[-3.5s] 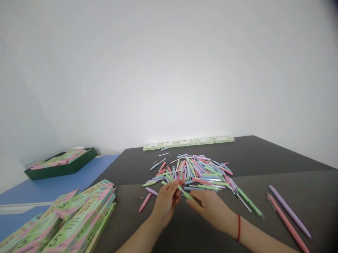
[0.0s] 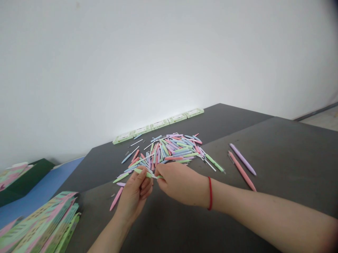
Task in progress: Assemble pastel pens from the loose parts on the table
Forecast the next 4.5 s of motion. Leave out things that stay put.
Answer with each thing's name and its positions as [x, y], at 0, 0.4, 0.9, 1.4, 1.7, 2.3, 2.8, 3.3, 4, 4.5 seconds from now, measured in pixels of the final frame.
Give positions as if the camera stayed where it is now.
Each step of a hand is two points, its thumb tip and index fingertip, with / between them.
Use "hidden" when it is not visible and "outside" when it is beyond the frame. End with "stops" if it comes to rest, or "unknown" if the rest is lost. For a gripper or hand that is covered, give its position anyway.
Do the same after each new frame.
green pen barrel with clip: [160, 178] [155, 178] [156, 178] [151, 184] outside stops
green pen tip section: [143, 173] [139, 172] [142, 173] [137, 170] [141, 172] [147, 176] [148, 173] [132, 170] [140, 174] [140, 174]
white ink refill: [153, 176] hidden hidden hidden [149, 175] [155, 177] [160, 170] [157, 165] [151, 172] [147, 176]
left hand: [149, 170]/[145, 177] [146, 170]/[144, 177] [145, 167]/[141, 180] [137, 166]/[138, 173] [139, 168]/[140, 178] [147, 170]/[150, 181] [145, 169]/[145, 181] [132, 167]/[133, 176] [137, 169]/[140, 171] [141, 168]/[140, 174]
right hand: [161, 179]/[160, 183] [157, 180]/[156, 182] [156, 180]/[156, 182] [151, 178]/[136, 178] [150, 173]/[146, 175] [155, 178]/[148, 180] [160, 171]/[154, 172] [165, 162]/[159, 165] [151, 174]/[140, 175] [148, 181]/[141, 180]

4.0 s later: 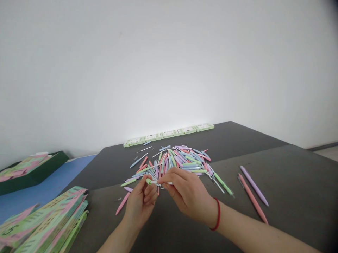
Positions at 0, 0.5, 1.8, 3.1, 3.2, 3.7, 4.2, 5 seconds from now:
green pen barrel with clip: outside outside outside outside outside outside [176, 198] [174, 197]
white ink refill: [166, 183] [160, 187] [165, 188] [156, 180] [156, 181] [157, 180] [159, 181] [157, 183]
left hand: [147, 177]/[150, 179] [151, 176]/[150, 182] [156, 183]/[154, 184] [151, 173]/[154, 177] [151, 173]/[155, 178] [147, 173]/[150, 176] [147, 174]/[150, 177] [147, 175]/[151, 179]
right hand: [166, 186]/[156, 185] [162, 191]/[154, 189] [164, 186]/[164, 198] outside outside outside [181, 202]/[181, 197] [193, 178]/[193, 182]

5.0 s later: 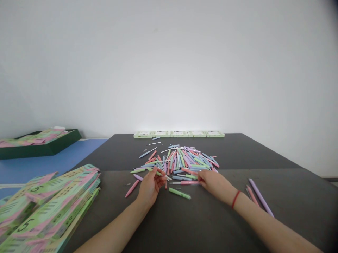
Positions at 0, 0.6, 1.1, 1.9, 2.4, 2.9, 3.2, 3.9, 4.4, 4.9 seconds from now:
green pen barrel with clip: [180, 193] [179, 195] [180, 189] [195, 191] [196, 190] [193, 182] [183, 183] [181, 184] [178, 183] [177, 186]
green pen tip section: [157, 173] [159, 175] [159, 173] [168, 179] [168, 178] [167, 178] [153, 169] [158, 173] stops
white ink refill: [166, 177] [168, 179] [169, 180] [182, 193] [183, 192] [181, 190] [165, 176] [169, 178] hidden hidden
left hand: [158, 168]/[161, 172] [159, 169]/[162, 173] [163, 169]/[165, 175] [172, 172]/[177, 182] [172, 171]/[177, 182] [170, 171]/[174, 180] [158, 165]/[159, 170] [162, 168]/[167, 175] [164, 170]/[171, 174] [165, 170]/[171, 175]
right hand: [200, 180]/[200, 183] [189, 198]/[190, 198] [190, 193]/[191, 195] [191, 188]/[190, 187] [191, 187]/[191, 187] [191, 185]/[190, 186] [192, 186]/[190, 188] [191, 190]/[186, 190] [187, 189]/[182, 190] [184, 187]/[179, 190]

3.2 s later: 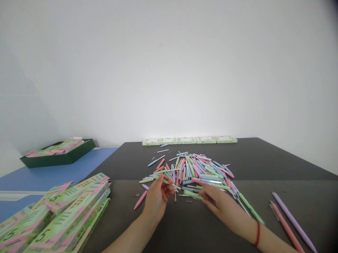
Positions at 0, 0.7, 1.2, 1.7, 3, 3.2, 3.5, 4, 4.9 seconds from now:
green pen barrel with clip: [194, 195] [192, 195] [189, 195] [188, 198] [189, 194] [189, 193] [189, 193] [193, 191] [207, 187]
green pen tip section: [162, 179] [167, 183] [168, 184] [168, 185] [168, 185] [168, 185] [168, 185] [173, 188] [194, 196]
left hand: [167, 174]/[168, 180] [171, 178]/[177, 186] [173, 180]/[181, 185] [175, 180]/[181, 185] [179, 183]/[184, 185] [179, 183]/[184, 184] [179, 184]/[185, 185] [181, 186]/[187, 185] [190, 205]/[192, 188]
right hand: [205, 199]/[202, 200] [203, 203]/[198, 203] [199, 203]/[193, 203] [195, 200]/[190, 203] [197, 194]/[197, 203] [196, 196]/[194, 200] [196, 196]/[194, 198] [202, 188]/[196, 194] [215, 176]/[211, 183]

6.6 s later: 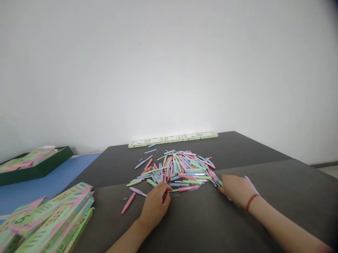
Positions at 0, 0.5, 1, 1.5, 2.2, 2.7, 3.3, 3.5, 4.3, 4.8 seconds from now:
green pen barrel with refill: [219, 196] [208, 199] [198, 199] stops
green pen barrel with clip: [192, 182] [192, 182] [182, 184] [183, 183] [176, 191] [172, 188] [171, 197] [171, 201] [170, 199] [167, 196]
white ink refill: hidden hidden hidden [173, 179] [161, 180] [158, 179] [162, 178] [166, 179] [178, 193] [177, 188]
left hand: [167, 194]/[173, 194] [169, 197]/[174, 194] [166, 195]/[171, 192] [164, 189]/[166, 185] [167, 182]/[170, 184] [163, 181]/[167, 183] [165, 181]/[168, 185] [167, 185]/[172, 184] [177, 197]/[181, 200] [174, 193]/[177, 195]

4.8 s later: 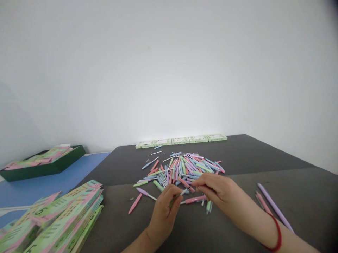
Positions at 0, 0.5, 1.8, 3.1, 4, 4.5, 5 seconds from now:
green pen barrel with clip: [174, 200] [173, 203] hidden [171, 212] [170, 217] [175, 211] hidden
white ink refill: [184, 191] [186, 193] [183, 201] [191, 208] [188, 194] [192, 199] [184, 209]
left hand: [180, 197]/[185, 199] [182, 199]/[185, 201] [184, 203]/[185, 193] [178, 212]/[179, 186] [178, 196]/[186, 188] [182, 198]/[192, 196] [183, 214]/[192, 200]
right hand: [199, 186]/[192, 188] [196, 190]/[190, 192] [188, 201]/[187, 201] [209, 206]/[210, 213] [202, 190]/[204, 196] [205, 195]/[205, 201] [188, 206]/[194, 216]

